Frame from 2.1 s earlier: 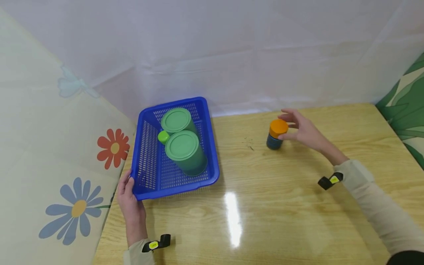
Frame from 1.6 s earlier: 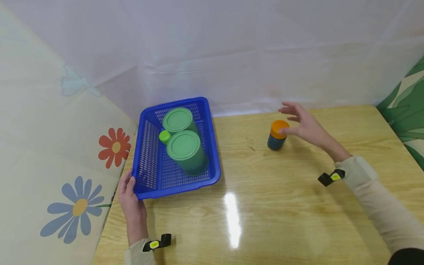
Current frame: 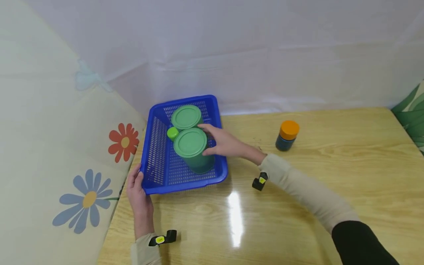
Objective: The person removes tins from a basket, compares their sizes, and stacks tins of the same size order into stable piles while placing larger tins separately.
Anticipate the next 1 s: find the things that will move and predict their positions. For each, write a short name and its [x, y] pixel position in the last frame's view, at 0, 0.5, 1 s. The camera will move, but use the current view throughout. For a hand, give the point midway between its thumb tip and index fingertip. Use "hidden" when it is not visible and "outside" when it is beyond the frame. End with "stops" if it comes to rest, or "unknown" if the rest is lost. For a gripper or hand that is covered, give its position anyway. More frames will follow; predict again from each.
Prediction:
large green tin: [194, 149] [175, 160] [175, 160]
right hand: [192, 140] [179, 140] [189, 115]

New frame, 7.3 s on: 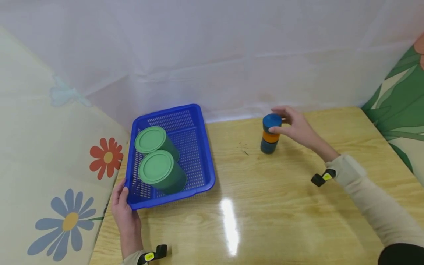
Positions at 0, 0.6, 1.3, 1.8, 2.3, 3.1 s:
right hand: [263, 119] [265, 121] [266, 124] [267, 124] [267, 110] [226, 89]

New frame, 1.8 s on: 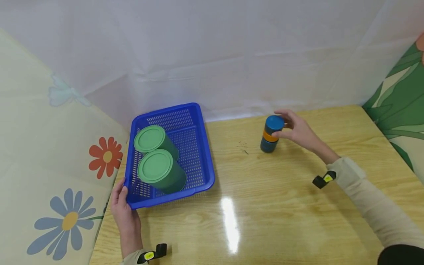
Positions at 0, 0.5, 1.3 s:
right hand: [267, 123] [267, 109] [225, 87]

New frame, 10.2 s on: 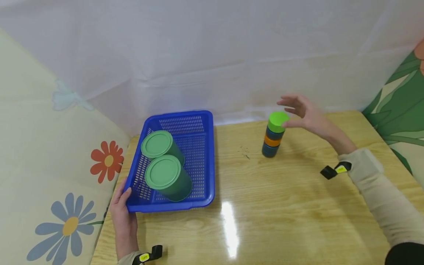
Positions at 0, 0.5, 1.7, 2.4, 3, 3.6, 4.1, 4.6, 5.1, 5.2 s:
large green tin: [168, 177] [168, 177] [168, 177] [168, 178] [167, 177] [169, 178] [172, 173] [184, 158] [222, 157] [231, 157]
right hand: [273, 111] [261, 102] [183, 160] [167, 170] [159, 170] [159, 170] [160, 164] [175, 146] [219, 145] [230, 147]

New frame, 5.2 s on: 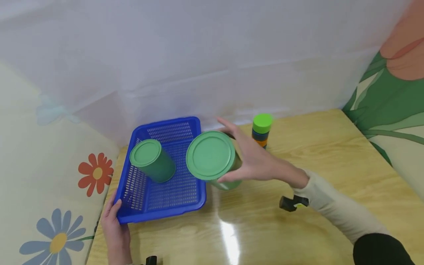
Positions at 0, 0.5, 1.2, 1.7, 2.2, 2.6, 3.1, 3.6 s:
large green tin: [213, 160] [276, 152] [297, 132] [288, 126] stops
right hand: [212, 149] [276, 140] [300, 115] [290, 113] [288, 116] [299, 103] [287, 82] [215, 101]

